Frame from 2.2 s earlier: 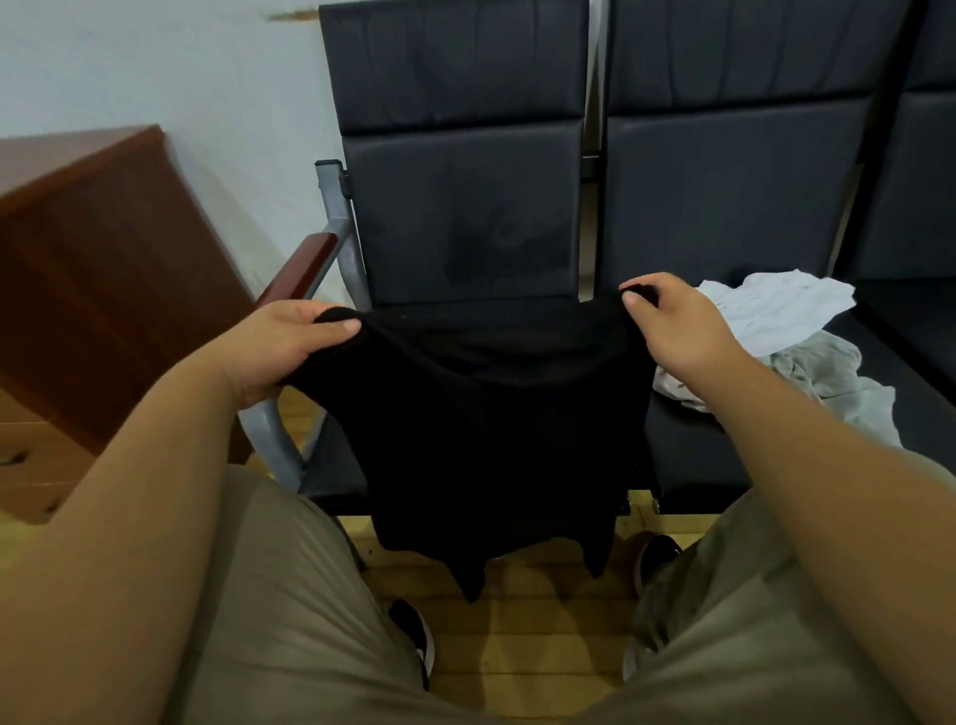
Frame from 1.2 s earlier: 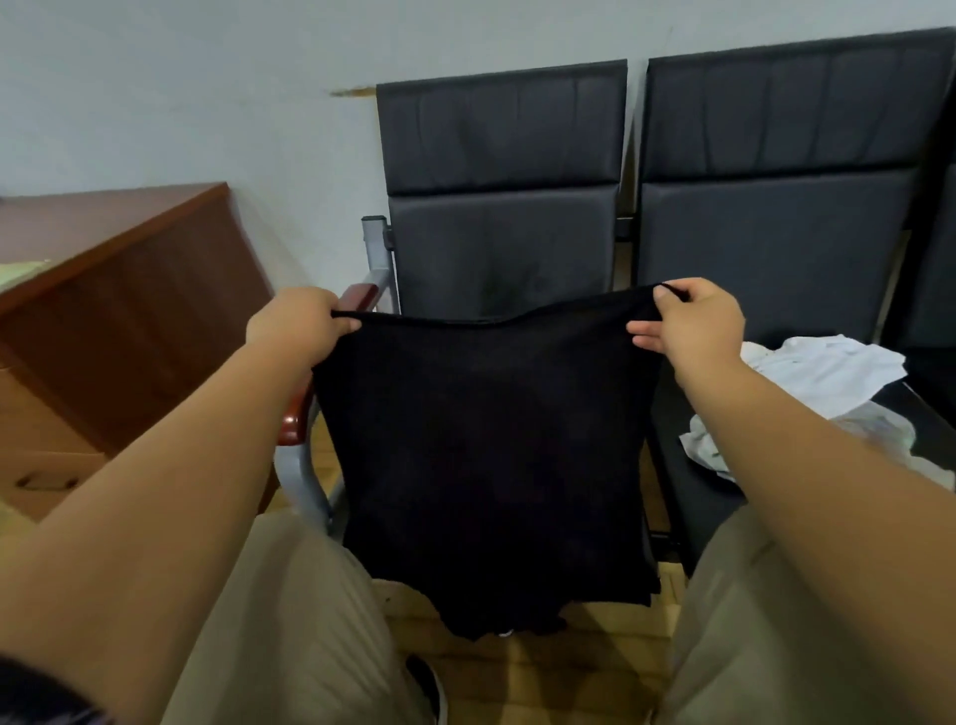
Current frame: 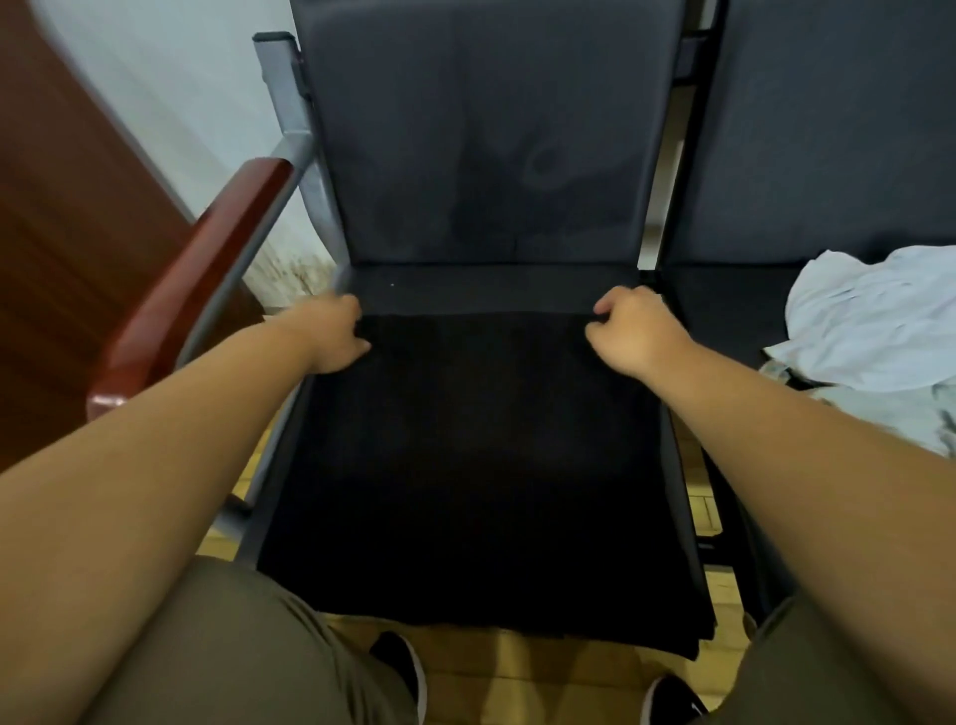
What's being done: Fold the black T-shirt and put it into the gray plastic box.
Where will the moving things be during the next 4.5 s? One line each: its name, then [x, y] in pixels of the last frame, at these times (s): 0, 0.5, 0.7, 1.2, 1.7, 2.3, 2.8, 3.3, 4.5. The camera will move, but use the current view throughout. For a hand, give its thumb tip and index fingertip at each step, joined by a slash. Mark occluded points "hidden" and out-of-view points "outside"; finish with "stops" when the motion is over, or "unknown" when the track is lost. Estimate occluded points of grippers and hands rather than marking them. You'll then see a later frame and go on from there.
black sleeveless T-shirt: [485, 463] [487, 460] [488, 446] [488, 439] [488, 441] [483, 439] [481, 469] [480, 479] [480, 451]
left hand: [367, 343]/[349, 311] [417, 380]/[386, 334] [414, 360]/[386, 314] [413, 336]/[375, 293] [422, 372]/[392, 322] [385, 395]/[351, 362] [293, 537]/[278, 516] [319, 569]/[295, 562] [389, 642]/[376, 614]
right hand: [591, 324]/[599, 306] [542, 381]/[557, 338] [545, 367]/[557, 321] [538, 344]/[557, 296] [537, 359]/[568, 311] [583, 380]/[627, 346] [659, 545]/[676, 529] [693, 562]/[708, 534] [534, 666]/[545, 642]

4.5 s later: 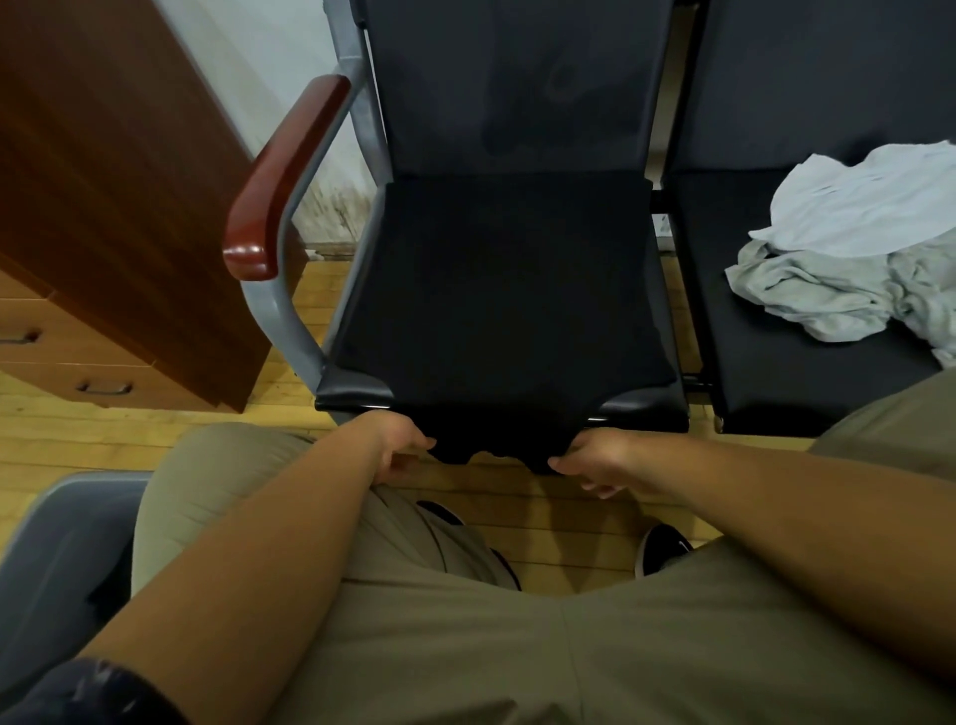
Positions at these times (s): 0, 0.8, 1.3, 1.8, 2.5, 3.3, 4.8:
black sleeveless T-shirt: [508, 306] [507, 318] [505, 323] [508, 308] [516, 252] [520, 248] [511, 245]
left hand: [437, 448]/[425, 437] [435, 474]/[422, 468] [423, 450]/[402, 447] [427, 389]/[410, 371] [452, 215]/[454, 216] [425, 233]/[420, 238] [459, 312]/[456, 306]
right hand: [550, 459]/[558, 454] [555, 487]/[557, 474] [563, 485]/[562, 464] [572, 398]/[582, 375] [564, 208]/[563, 210] [588, 245]/[598, 246] [559, 307]/[576, 303]

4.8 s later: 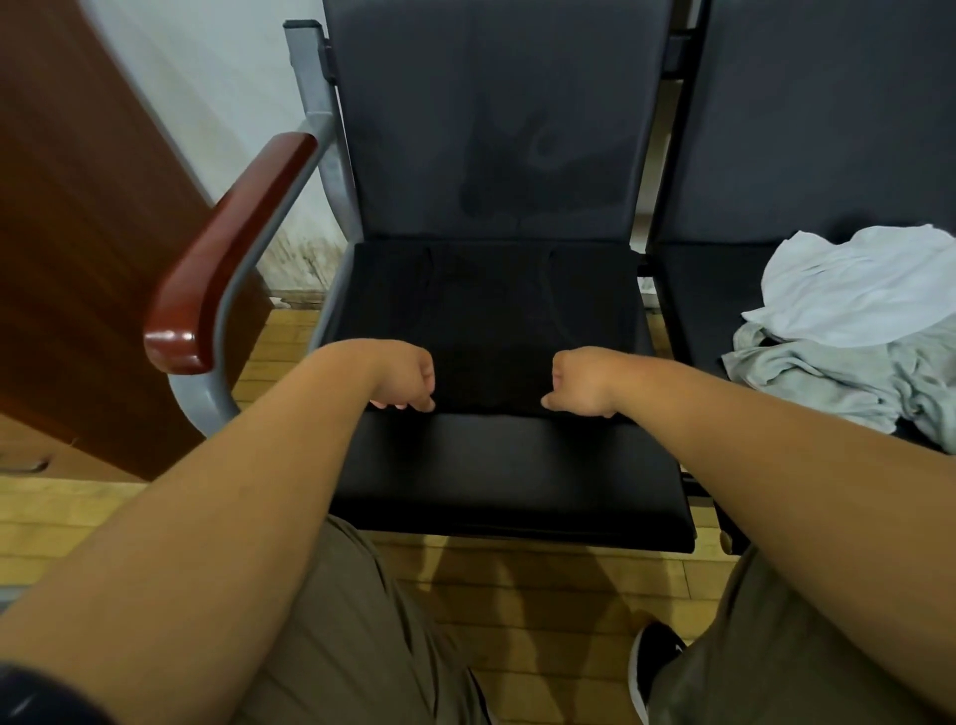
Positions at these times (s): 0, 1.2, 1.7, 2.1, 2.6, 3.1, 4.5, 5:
black sleeveless T-shirt: [490, 329] [479, 362] [452, 382] [489, 357] [539, 358] [552, 343] [502, 335] [474, 358]
left hand: [431, 406]/[427, 397] [335, 403]/[320, 400] [342, 407]/[337, 405] [387, 397]/[378, 389] [505, 398]/[489, 400] [584, 386]/[573, 390] [530, 400]/[543, 395] [418, 437]/[437, 426]
right hand: [544, 401]/[562, 393] [377, 311]/[384, 323] [357, 281]/[343, 262] [398, 235]/[411, 249] [500, 252]/[484, 261] [610, 240]/[603, 256] [537, 235]/[520, 203] [461, 260]/[432, 241]

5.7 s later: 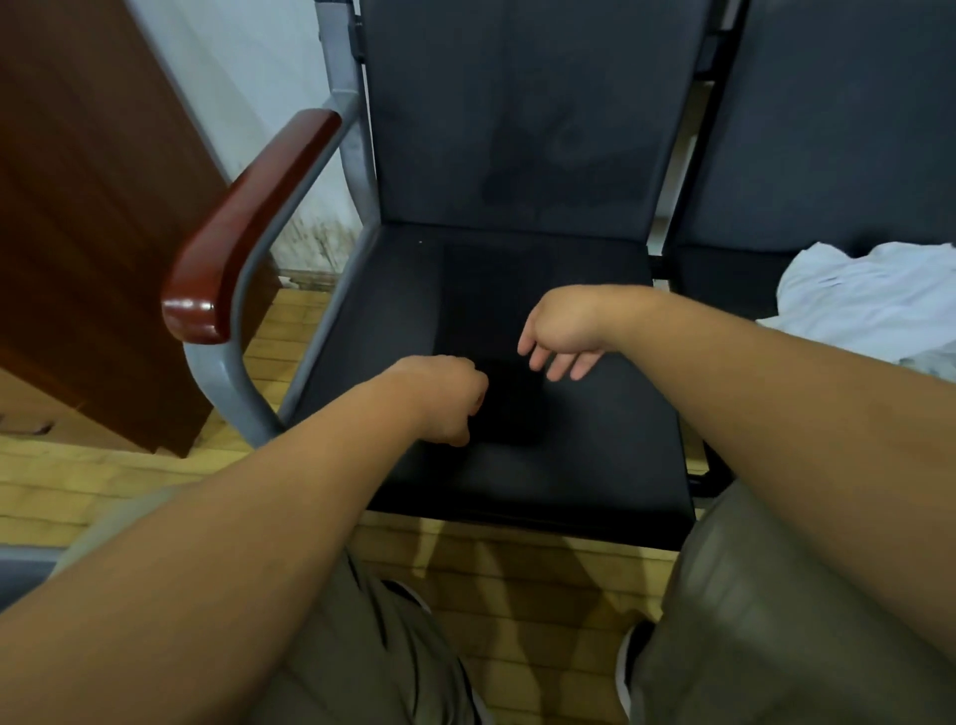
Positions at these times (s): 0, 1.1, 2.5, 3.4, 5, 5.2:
black sleeveless T-shirt: [493, 341] [498, 356] [489, 368] [367, 344] [215, 681] [215, 681]
left hand: [464, 434]/[473, 412] [477, 391]/[486, 386] [461, 335]/[454, 321] [311, 354]/[299, 330] outside/[117, 716] outside/[139, 713]
right hand: [543, 339]/[524, 354] [533, 383]/[528, 382] [512, 325]/[514, 309] [410, 299]/[384, 289] [153, 612]/[175, 613] [145, 649]/[153, 644]

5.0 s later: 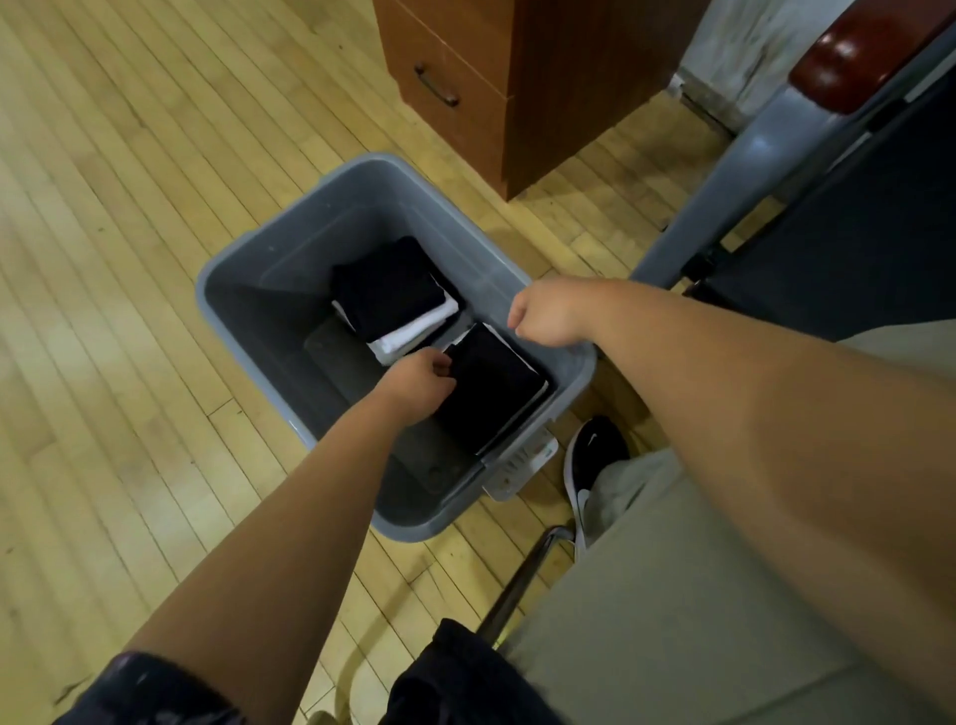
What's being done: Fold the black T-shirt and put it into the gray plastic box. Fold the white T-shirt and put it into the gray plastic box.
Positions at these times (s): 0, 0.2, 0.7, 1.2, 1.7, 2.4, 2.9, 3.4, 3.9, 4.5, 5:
left hand: [452, 381]/[448, 362] [462, 379]/[467, 373] [537, 320]/[535, 327] [943, 215]/[932, 237] outside outside outside outside outside unknown
right hand: [536, 317]/[532, 328] [526, 340]/[517, 339] [590, 314]/[581, 309] outside outside outside outside outside outside unknown

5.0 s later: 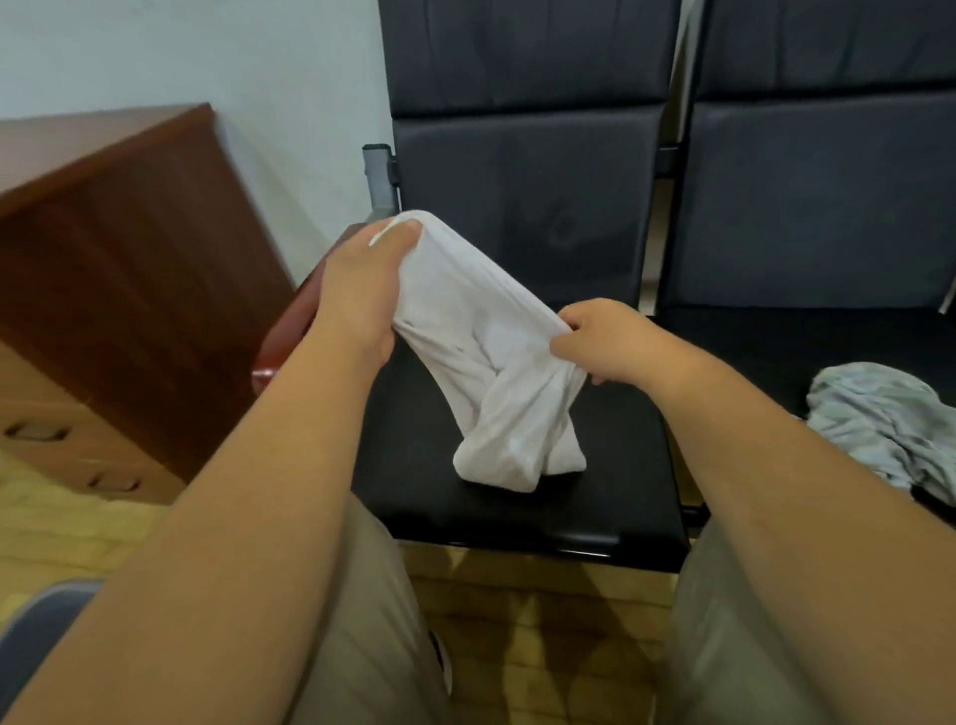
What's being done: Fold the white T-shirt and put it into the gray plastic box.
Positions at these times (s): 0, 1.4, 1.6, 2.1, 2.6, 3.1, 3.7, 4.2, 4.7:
white T-shirt: [496, 359] [530, 373] [536, 371] [538, 367] [464, 356] [451, 366] [515, 323] [498, 355] [529, 487]
left hand: [417, 218]/[417, 216] [510, 307]/[502, 307] [551, 337]/[541, 317] [579, 287]/[572, 305] [437, 223]/[444, 225] [347, 246]/[350, 240] outside/[242, 7] [218, 33]/[242, 58] [355, 326]/[350, 312]
right hand: [560, 346]/[549, 353] [600, 286]/[596, 292] [597, 282]/[590, 268] [588, 261]/[603, 234] [499, 422]/[486, 403] [543, 426]/[543, 414] [796, 39]/[790, 73] [743, 53]/[756, 78] [633, 327]/[664, 345]

